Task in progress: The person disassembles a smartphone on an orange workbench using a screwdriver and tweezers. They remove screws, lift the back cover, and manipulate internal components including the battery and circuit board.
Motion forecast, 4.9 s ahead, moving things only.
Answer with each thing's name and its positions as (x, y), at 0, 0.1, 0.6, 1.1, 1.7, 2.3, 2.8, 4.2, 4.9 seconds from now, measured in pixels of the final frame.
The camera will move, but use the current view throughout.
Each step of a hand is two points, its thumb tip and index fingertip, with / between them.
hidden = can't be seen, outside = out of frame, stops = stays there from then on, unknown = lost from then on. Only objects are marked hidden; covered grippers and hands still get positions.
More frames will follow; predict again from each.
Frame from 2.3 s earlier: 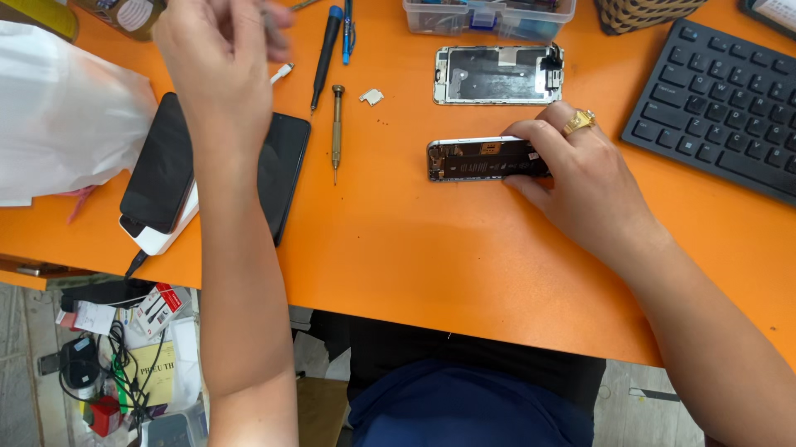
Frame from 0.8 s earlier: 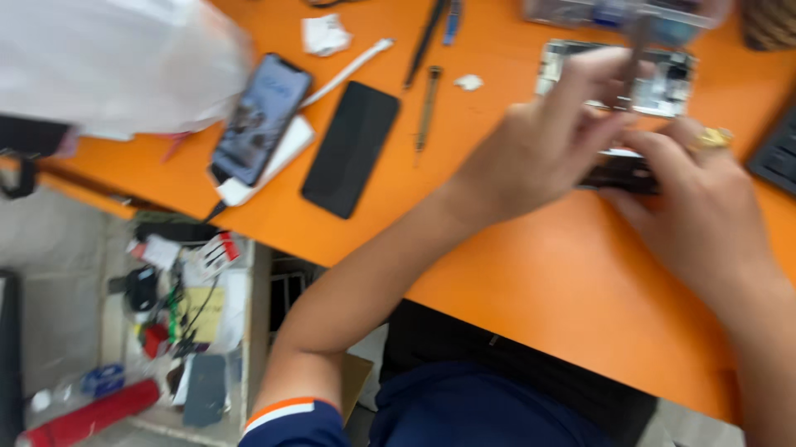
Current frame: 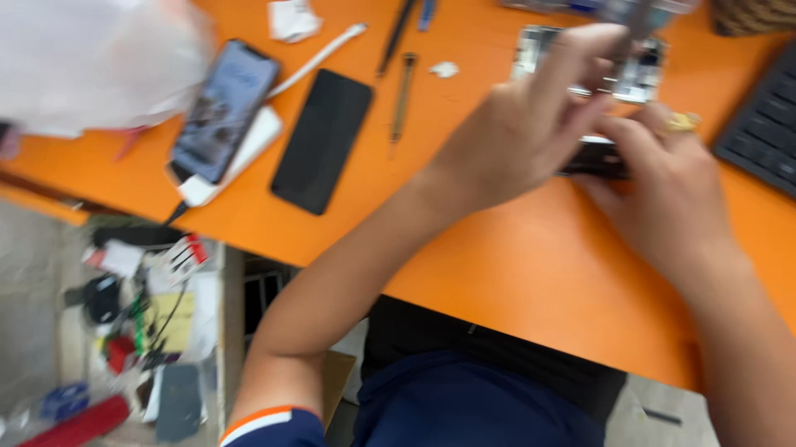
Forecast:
opened smartphone body with battery: (582, 156) (578, 157) (576, 155) (573, 155) (563, 153) (567, 158) (567, 160) (566, 161) (557, 158)
metal tweezers: (626, 47) (635, 45) (658, 56) (656, 60) (600, 60) (602, 65) (614, 68) (659, 66) (399, 45)
left hand: (603, 104)/(615, 36) (604, 106)/(615, 39) (620, 97)/(640, 49) (619, 93)/(639, 62) (580, 50)/(563, 23) (590, 87)/(583, 49) (597, 92)/(598, 50) (620, 88)/(643, 54) (393, 73)/(387, 63)
right hand: (581, 171)/(592, 121) (578, 173)/(592, 125) (593, 169)/(592, 127) (585, 170)/(595, 134) (585, 180)/(591, 126) (585, 184)/(592, 136) (582, 184)/(593, 139) (579, 183)/(593, 135) (586, 178)/(572, 124)

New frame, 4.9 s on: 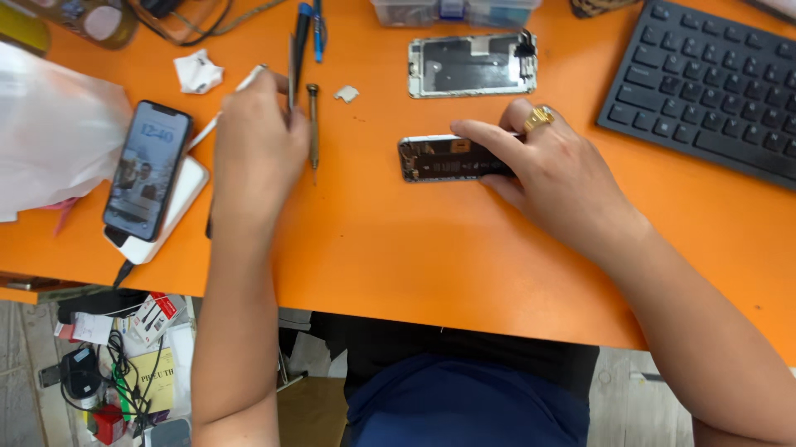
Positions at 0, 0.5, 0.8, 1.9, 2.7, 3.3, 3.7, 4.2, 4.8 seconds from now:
metal tweezers: (292, 81) (263, 57) (242, 72) (293, 123) stops
black screwdriver with blue cap: (300, 50) (300, 50) (300, 50) (445, 53) (468, 58) (395, 63) (367, 117) stops
left hand: (294, 106)/(288, 97) (271, 87)/(263, 77) (248, 107)/(249, 96) (469, 84)/(416, 18) (482, 93)/(442, 8) (420, 74)/(341, 13) (400, 124)/(345, 65) stops
right hand: (491, 172)/(463, 127) (495, 190)/(473, 124) (494, 194)/(475, 118) (489, 174)/(483, 134) (492, 178)/(482, 134) (482, 193)/(477, 123) stops

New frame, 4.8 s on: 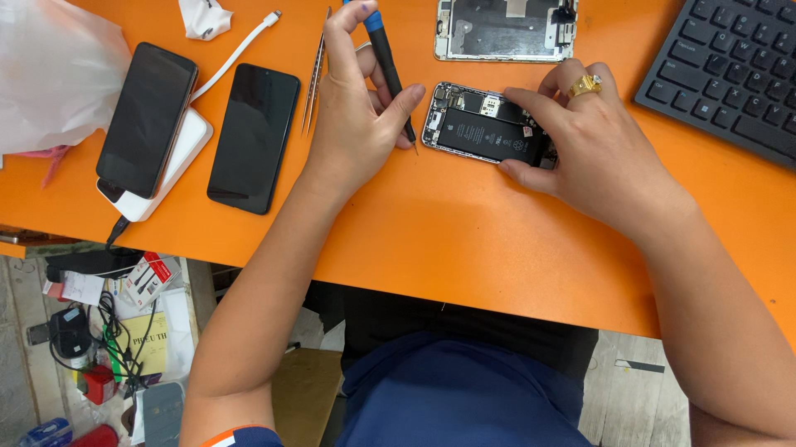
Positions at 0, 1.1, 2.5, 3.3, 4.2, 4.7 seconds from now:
black screwdriver with blue cap: (391, 77) (389, 101) (379, 102) (292, 35) (312, 67) (312, 67)
left hand: (420, 85)/(375, 10) (426, 100)/(374, 61) (403, 96)/(364, 46) (311, 45)/outside (497, 77)/(465, 95) (443, 87)/(449, 104)
right hand: (504, 165)/(508, 92) (506, 165)/(506, 91) (506, 164)/(505, 93) (506, 175)/(509, 96) (518, 164)/(522, 108) (514, 167)/(512, 96)

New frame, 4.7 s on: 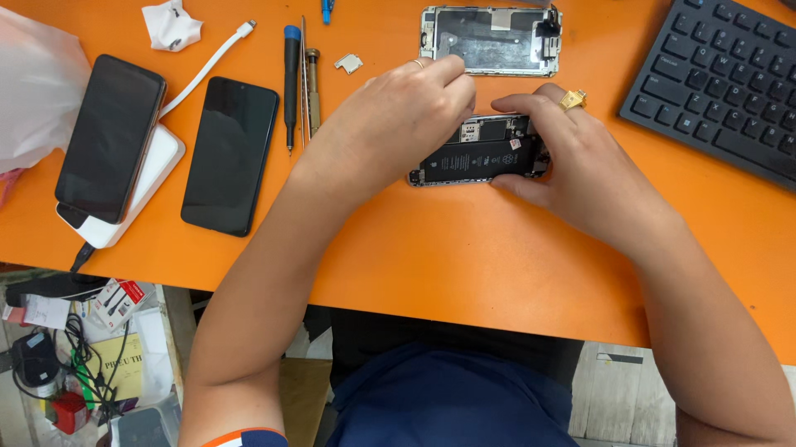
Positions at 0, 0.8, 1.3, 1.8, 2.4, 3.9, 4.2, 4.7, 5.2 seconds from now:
small silver SIM tray: (470, 114) (472, 112) (472, 84) (471, 53) stops
left hand: (428, 103)/(435, 121) (466, 106)/(450, 109) (423, 30)/(405, 46) (459, 4)/(425, 25) (432, 82)/(448, 99) (429, 90)/(438, 103) (451, 136)/(432, 116) (433, 117)/(433, 98) (284, 50)/(278, 55)
right hand: (502, 183)/(499, 111) (501, 185)/(502, 113) (505, 183)/(497, 120) (501, 184)/(500, 115) (494, 181)/(500, 105) (485, 186)/(492, 103) stops

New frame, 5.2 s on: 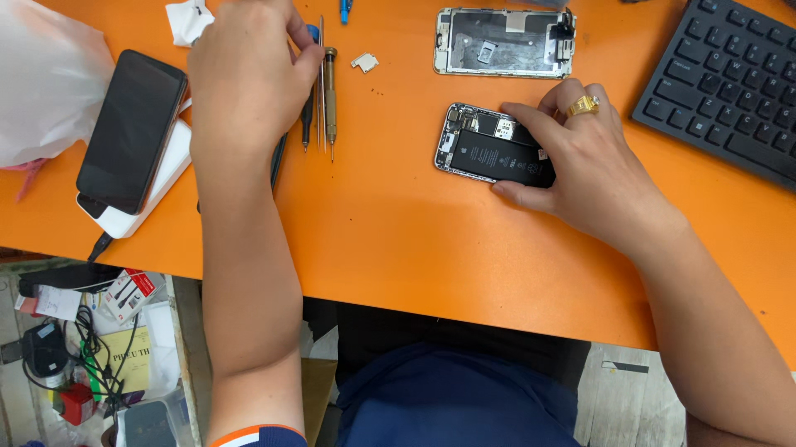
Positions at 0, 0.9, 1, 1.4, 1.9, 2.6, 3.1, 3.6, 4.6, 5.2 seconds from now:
brass precision screwdriver: (331, 101) (414, 58) (442, 49) (466, 68) (470, 67) (467, 75) (468, 70) (463, 67) (400, 28) (456, 68)
left hand: (303, 48)/(298, 52) (414, 18)/(420, 27) (448, 59)/outside (473, 90)/(483, 30) (469, 88)/(491, 27) (479, 95)/(494, 36) (468, 90)/(494, 32) (463, 92)/(473, 28) (393, 11)/(394, 30) (463, 93)/(475, 24)
right hand: (498, 188)/(507, 107) (497, 192)/(499, 111) stops

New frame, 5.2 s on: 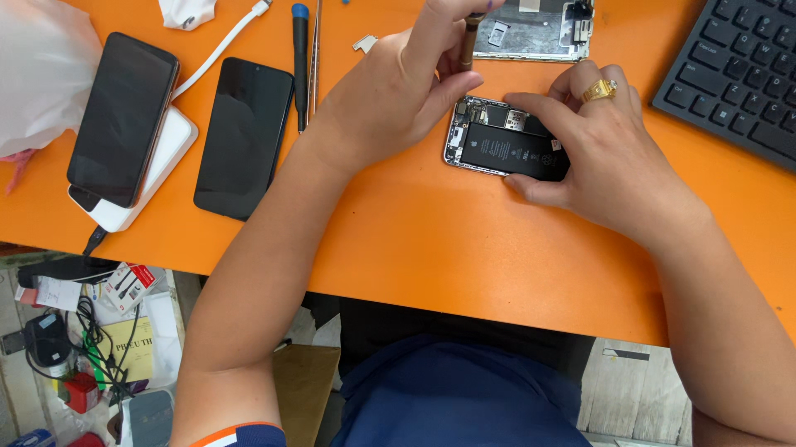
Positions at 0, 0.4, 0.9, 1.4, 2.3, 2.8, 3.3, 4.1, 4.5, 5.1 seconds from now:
brass precision screwdriver: (468, 50) (480, 66) (475, 65) (482, 60) (477, 55) (399, 11) (402, 6) (484, 48) (483, 55) (482, 56)
left hand: (474, 78)/(490, 1) (470, 85)/(506, 43) (488, 77)/(501, 41) (480, 74)/(514, 32) (472, 88)/(501, 6) outside/(399, 4) outside (474, 72)/(501, 6) (479, 69)/(507, 12) (481, 76)/(507, 10)

